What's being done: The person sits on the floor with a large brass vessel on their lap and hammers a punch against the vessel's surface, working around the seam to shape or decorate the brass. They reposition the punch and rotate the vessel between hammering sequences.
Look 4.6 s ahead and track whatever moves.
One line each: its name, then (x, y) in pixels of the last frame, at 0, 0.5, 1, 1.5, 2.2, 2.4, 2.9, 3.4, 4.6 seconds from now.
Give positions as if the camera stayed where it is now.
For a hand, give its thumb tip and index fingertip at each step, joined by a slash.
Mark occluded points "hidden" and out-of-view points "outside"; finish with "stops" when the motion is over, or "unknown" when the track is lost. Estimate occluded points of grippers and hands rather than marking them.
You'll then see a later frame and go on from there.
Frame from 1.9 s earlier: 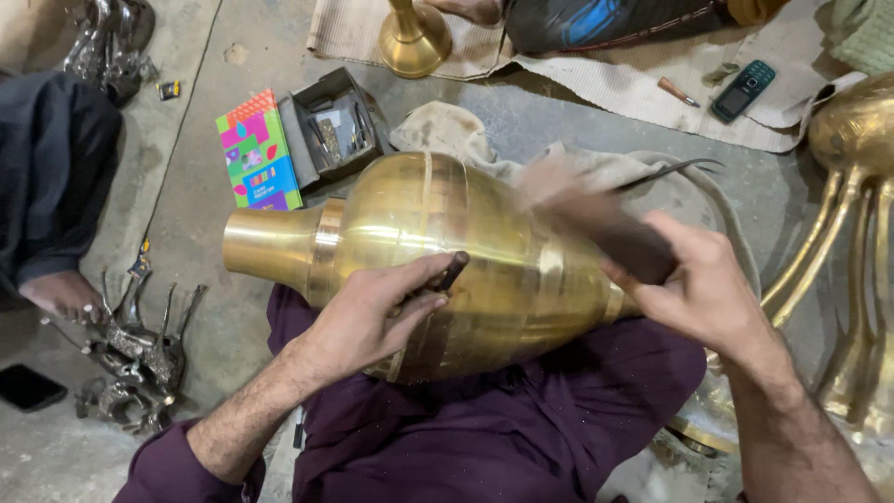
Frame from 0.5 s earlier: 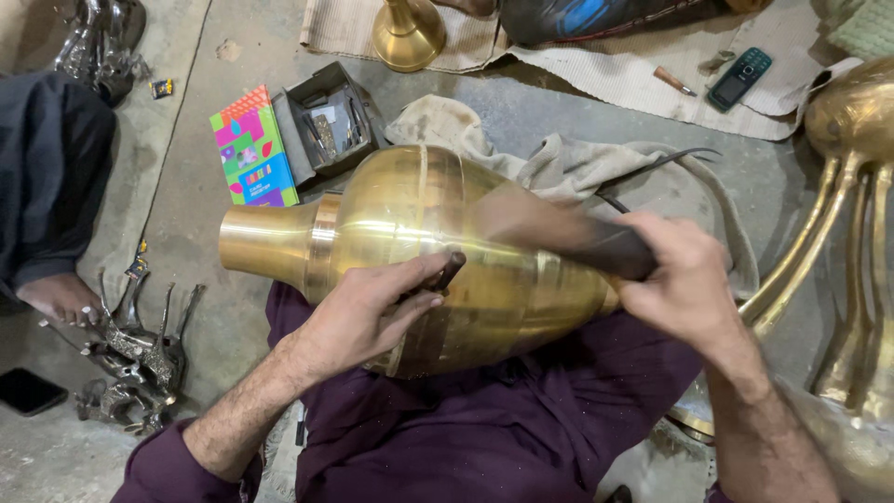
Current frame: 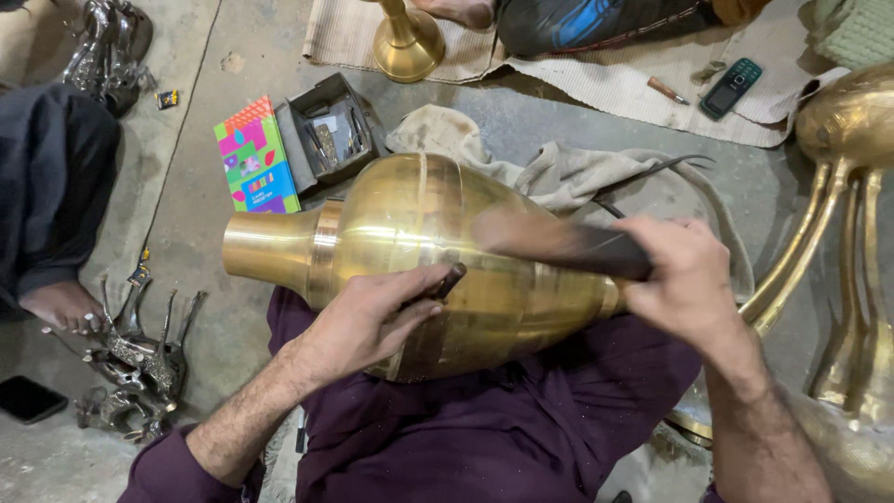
dark metal punch: (446, 282) (443, 292) (431, 279) (515, 306) (515, 332) (513, 331) (513, 327) (507, 328) (500, 324)
flat wooden mallet stick: (566, 243) (569, 254) (560, 258) (543, 366) (606, 382) (597, 375) (598, 380) (556, 356) (607, 370)
left hand: (436, 313)/(451, 267) (436, 322)/(450, 279) (428, 309)/(438, 271) (475, 318)/(513, 304) (477, 334)/(530, 336) (474, 332)/(523, 333) (474, 330)/(521, 326) (467, 330)/(513, 328) (456, 324)/(508, 322)
right hand: (618, 268)/(611, 235) (625, 276)/(613, 240) (638, 295)/(629, 255) (510, 409)/(523, 397) (535, 378)/(550, 375) (533, 374)/(547, 376) (529, 374)/(545, 371) (528, 370)/(541, 369) (538, 359)/(548, 362)

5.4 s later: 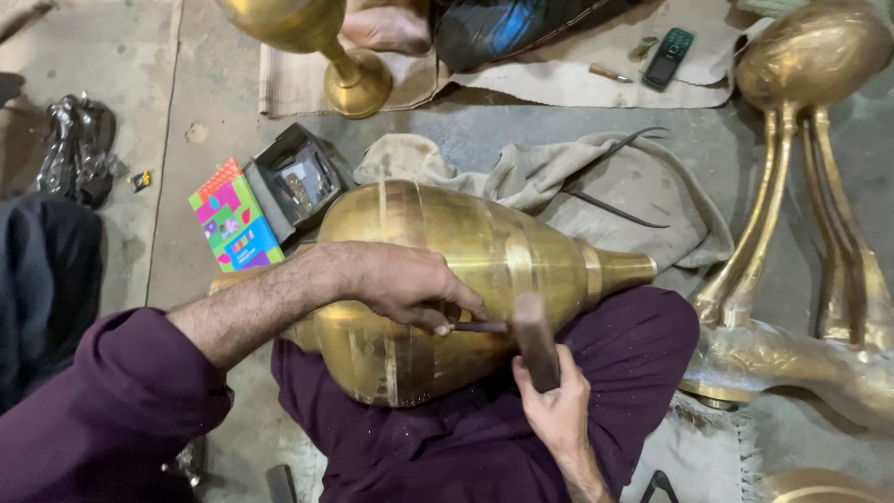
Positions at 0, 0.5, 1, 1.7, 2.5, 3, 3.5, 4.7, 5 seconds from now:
dark metal punch: (479, 326) (475, 333) (474, 336) (463, 337) (452, 293) (469, 269) (468, 269) (461, 275) (461, 278)
flat wooden mallet stick: (536, 344) (610, 369) (545, 353) (537, 358) (573, 322) (531, 312) (558, 273) (611, 252) (535, 272)
left hand: (441, 339)/(477, 324) (439, 344)/(483, 335) (437, 343)/(479, 334) (429, 343)/(464, 334) (432, 320)/(470, 296) (448, 298)/(469, 267) (446, 301)/(469, 268) (439, 306)/(460, 272) (436, 307)/(461, 273)
right hand: (519, 361)/(533, 354) (533, 370)/(549, 369) (538, 368)/(554, 355) (546, 366)/(564, 351) (545, 346)/(560, 333) (547, 349)/(559, 324) (562, 312)/(569, 289) (557, 291)/(575, 263) (559, 296)/(568, 275)

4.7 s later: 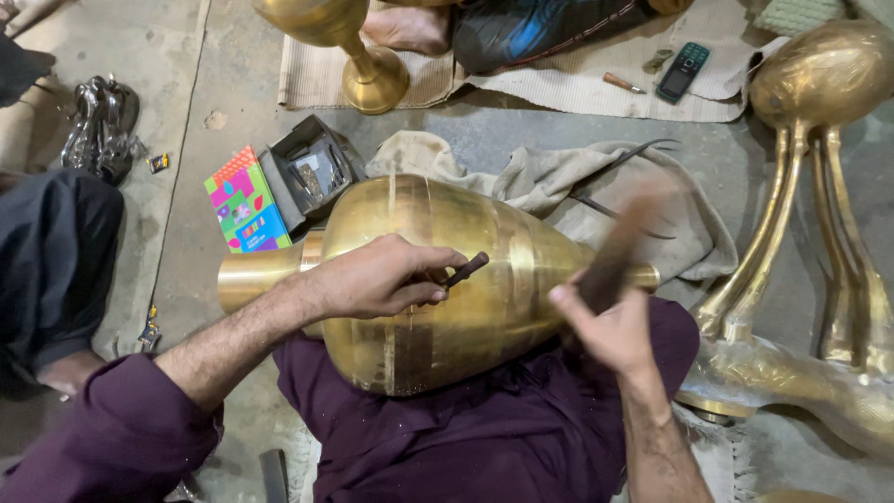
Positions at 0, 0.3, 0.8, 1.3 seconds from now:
flat wooden mallet stick: (615, 258) (538, 275) (550, 275) (538, 278)
right hand: (559, 293)/(579, 268) (560, 299)/(571, 279) (558, 301)/(569, 277) (552, 319)/(566, 295)

